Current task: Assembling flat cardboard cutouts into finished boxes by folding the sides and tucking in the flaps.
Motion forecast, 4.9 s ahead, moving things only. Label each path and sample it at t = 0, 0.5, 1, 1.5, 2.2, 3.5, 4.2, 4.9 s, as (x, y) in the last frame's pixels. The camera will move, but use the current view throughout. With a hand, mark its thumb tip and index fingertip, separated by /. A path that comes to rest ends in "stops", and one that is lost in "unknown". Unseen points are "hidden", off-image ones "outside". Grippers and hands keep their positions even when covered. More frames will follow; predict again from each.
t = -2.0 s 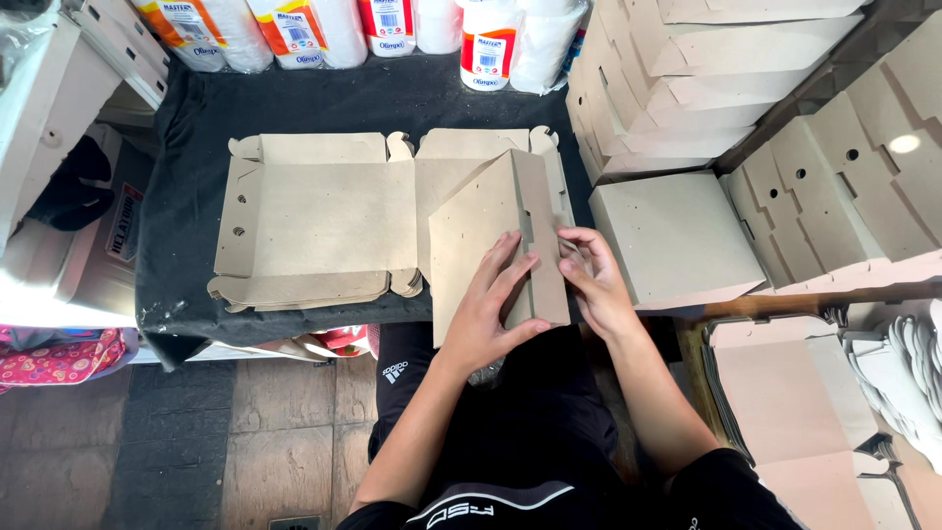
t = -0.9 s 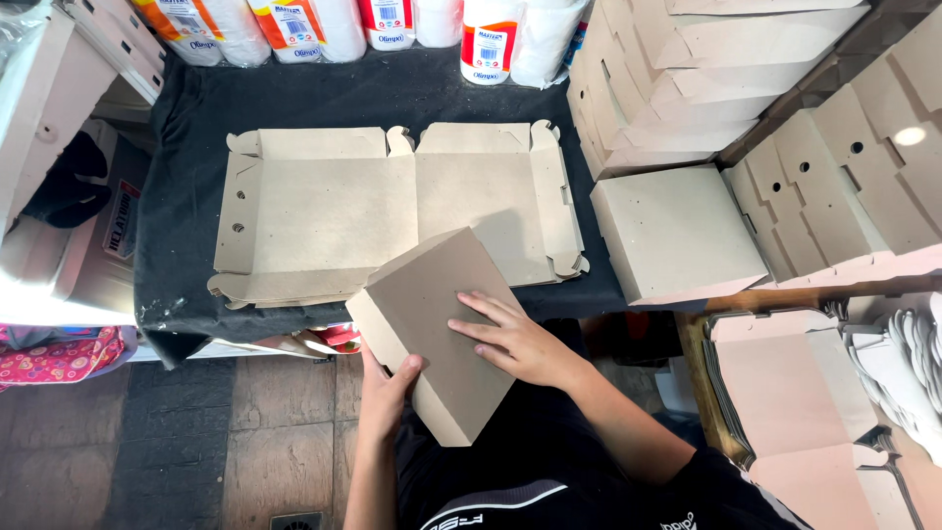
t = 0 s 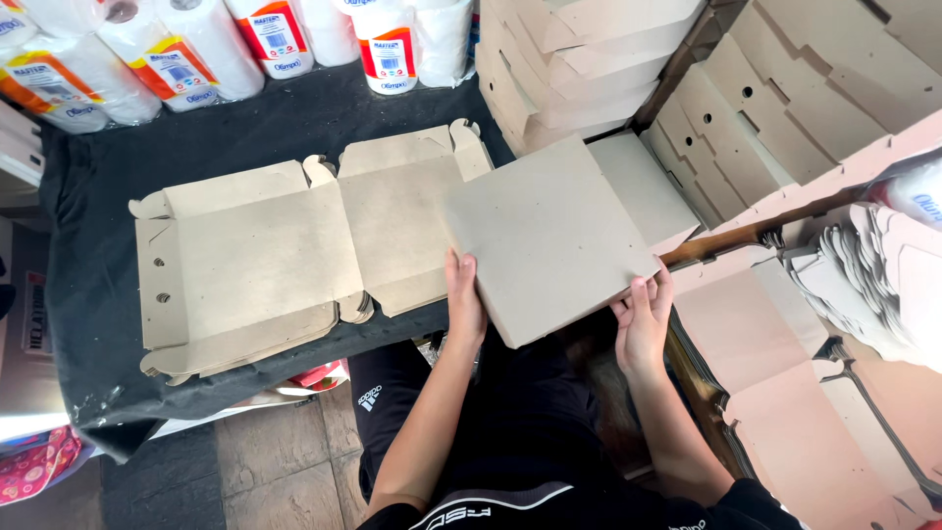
closed cardboard box: (551, 238) (619, 198) stops
left hand: (462, 256)/(449, 243) (559, 259)/(535, 229) (586, 293)/(570, 246) (578, 287)/(564, 244) (497, 282)/(495, 265) (399, 261)/(401, 259) (404, 273)/(401, 263) (338, 293)/(337, 290)
right hand: (641, 283)/(655, 263) (703, 246)/(722, 242) (704, 227)/(710, 222) (705, 233)/(696, 234) (692, 235)/(713, 222) (474, 213)/(485, 183) (454, 239)/(467, 196) (458, 223)/(474, 192)

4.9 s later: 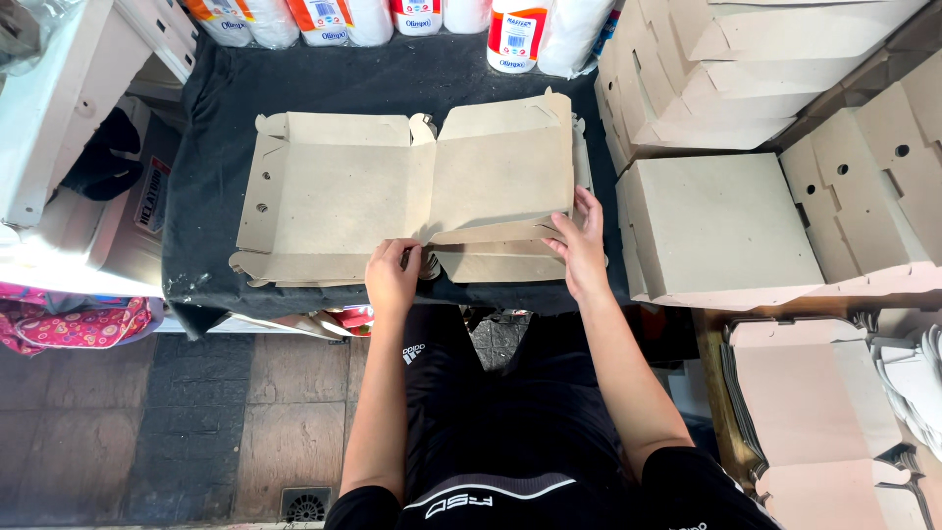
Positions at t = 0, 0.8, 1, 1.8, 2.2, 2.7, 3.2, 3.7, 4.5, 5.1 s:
cardboard box cutout: (421, 191) (418, 213) (417, 222) (415, 244) (413, 249) (413, 249) (411, 250) (412, 250) (422, 242) (422, 234)
left hand: (418, 249)/(418, 246) (421, 263)/(417, 258) (431, 296)/(436, 269) (524, 338)/(525, 336) (522, 354)/(522, 351) (522, 359)/(520, 356) (523, 354)/(521, 352) (523, 358)/(520, 356) (534, 323)/(533, 317) (436, 302)/(432, 286)
right hand: (555, 213)/(577, 187) (568, 251)/(581, 220) (552, 264)/(573, 224) (575, 235)/(587, 218) (581, 224)/(584, 201) (579, 215)/(581, 204) (579, 203)/(569, 202) (562, 214)/(562, 214) (583, 238)/(568, 231) (550, 290)/(550, 262)

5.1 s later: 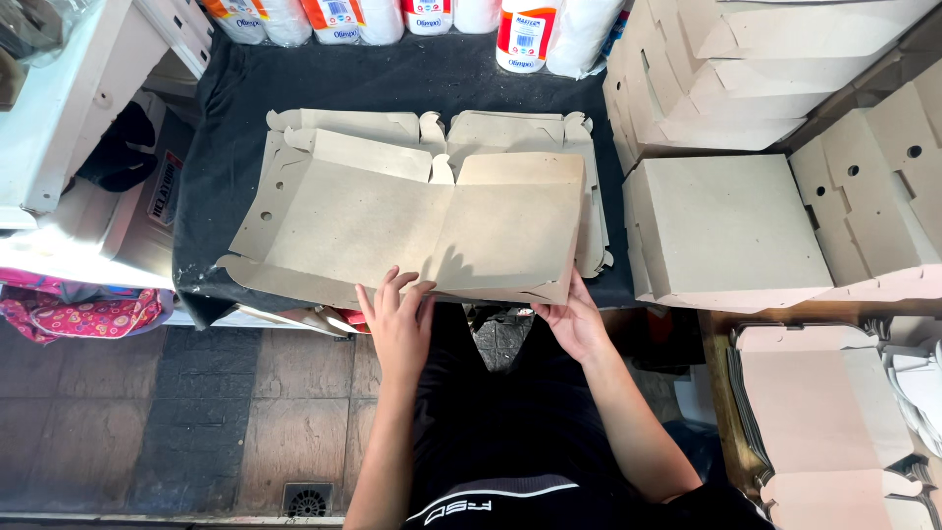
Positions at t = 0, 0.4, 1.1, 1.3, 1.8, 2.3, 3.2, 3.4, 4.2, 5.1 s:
cardboard box cutout: (430, 231) (449, 229) (441, 236) (445, 246) (450, 248) (448, 245) (458, 229) (459, 226) (461, 206) (465, 198)
left hand: (441, 298)/(438, 282) (473, 294)/(481, 286) (400, 316)/(406, 308) (417, 310)/(419, 303) (447, 299)/(448, 297) (451, 284)/(450, 283) (445, 278)/(464, 257) (448, 273)/(459, 255) (471, 267)/(474, 260) (407, 263)/(403, 257)
right hand: (556, 290)/(557, 261) (507, 314)/(521, 263) (506, 294)/(517, 255) (493, 295)/(499, 262) (481, 286)/(476, 269) (473, 278)/(479, 261) (478, 258)/(497, 240) (486, 254)/(502, 239) (478, 265)/(498, 241) (491, 252)/(502, 238)

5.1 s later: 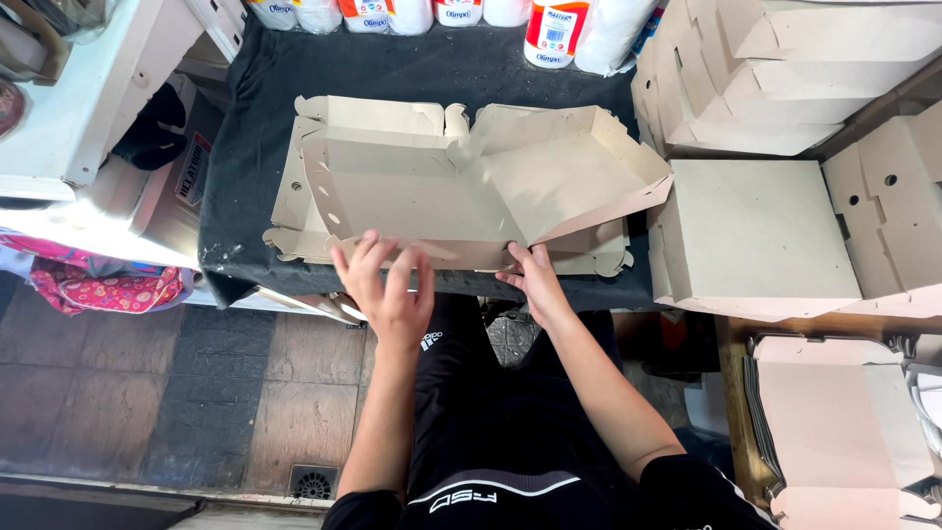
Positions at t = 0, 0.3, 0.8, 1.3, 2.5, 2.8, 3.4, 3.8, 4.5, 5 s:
cardboard box cutout: (487, 191) (486, 189) (491, 169) (498, 168) (502, 196) (500, 195) (502, 196) (498, 199) (512, 209) (512, 212)
left hand: (430, 253)/(426, 246) (391, 253)/(314, 242) (384, 295)/(296, 274) (406, 302)/(307, 288) (483, 269)/(477, 246) (483, 261)/(456, 242) (485, 263)/(447, 255) (490, 274)/(455, 257) (503, 297)/(481, 279) (506, 297)/(484, 278)
right hand: (511, 247)/(522, 233) (507, 252)/(516, 233) (502, 259)/(507, 249) (509, 257)/(511, 249) (493, 281)/(487, 284) (494, 278)/(484, 278) (495, 268)/(487, 255) (514, 195)/(510, 173) (512, 119)/(496, 80) (494, 135)/(496, 112)

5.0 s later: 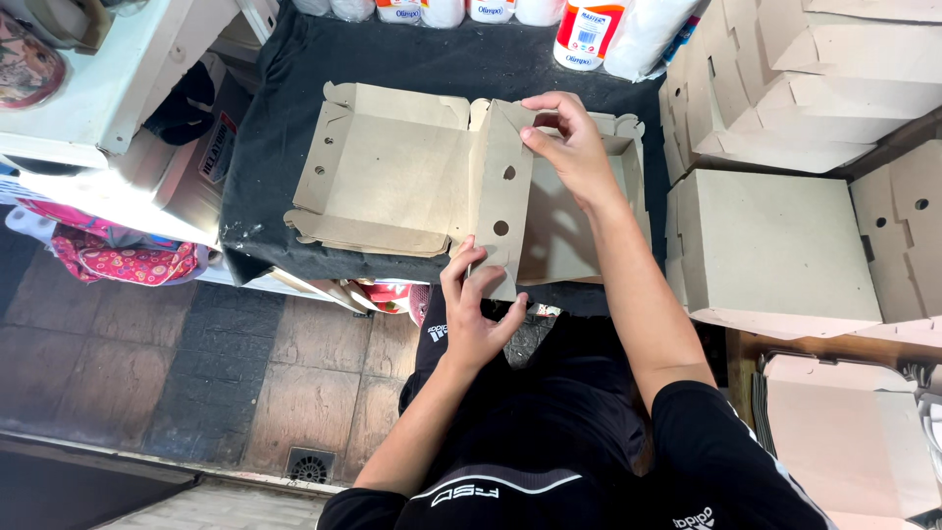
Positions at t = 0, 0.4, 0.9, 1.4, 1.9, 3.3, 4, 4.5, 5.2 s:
cardboard box cutout: (533, 209) (535, 209) (536, 209) (516, 227) (515, 241) (495, 187) (494, 186) (500, 187) (502, 188)
left hand: (520, 292)/(501, 273) (525, 293)/(508, 275) (515, 298)/(497, 279) (464, 330)/(429, 293) (447, 343)/(406, 305) (382, 274)/(354, 215) (391, 250)/(369, 212) (414, 246)/(389, 213) (454, 249)/(423, 218)
right hand: (521, 131)/(525, 108) (529, 130)/(529, 108) (542, 118)/(540, 105) (511, 139)/(514, 123) (508, 146)/(489, 144) (508, 99)/(481, 103) (522, 108)/(470, 106) (504, 110)/(485, 111) (490, 119)/(482, 106)

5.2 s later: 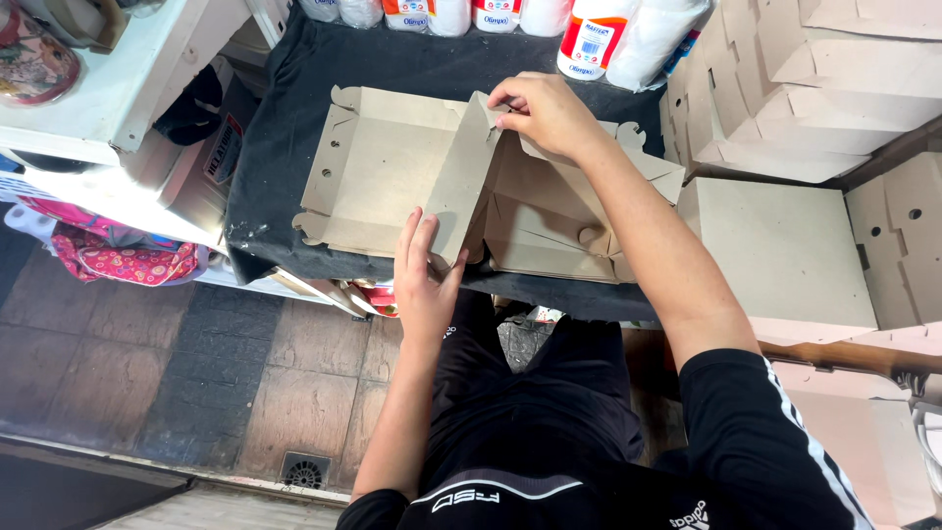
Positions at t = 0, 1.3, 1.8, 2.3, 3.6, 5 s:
cardboard box cutout: (508, 191) (509, 191) (510, 192) (507, 191) (547, 186) (543, 169)
left hand: (460, 250)/(431, 219) (469, 243)/(428, 215) (476, 246)/(433, 215) (453, 241)/(412, 213) (483, 286)/(423, 235) (539, 249)/(525, 206)
right hand: (497, 123)/(490, 111) (494, 118)/(486, 109) (489, 119)/(485, 108) (495, 115)/(492, 110) (646, 200)/(668, 124) (544, 254)/(591, 217)

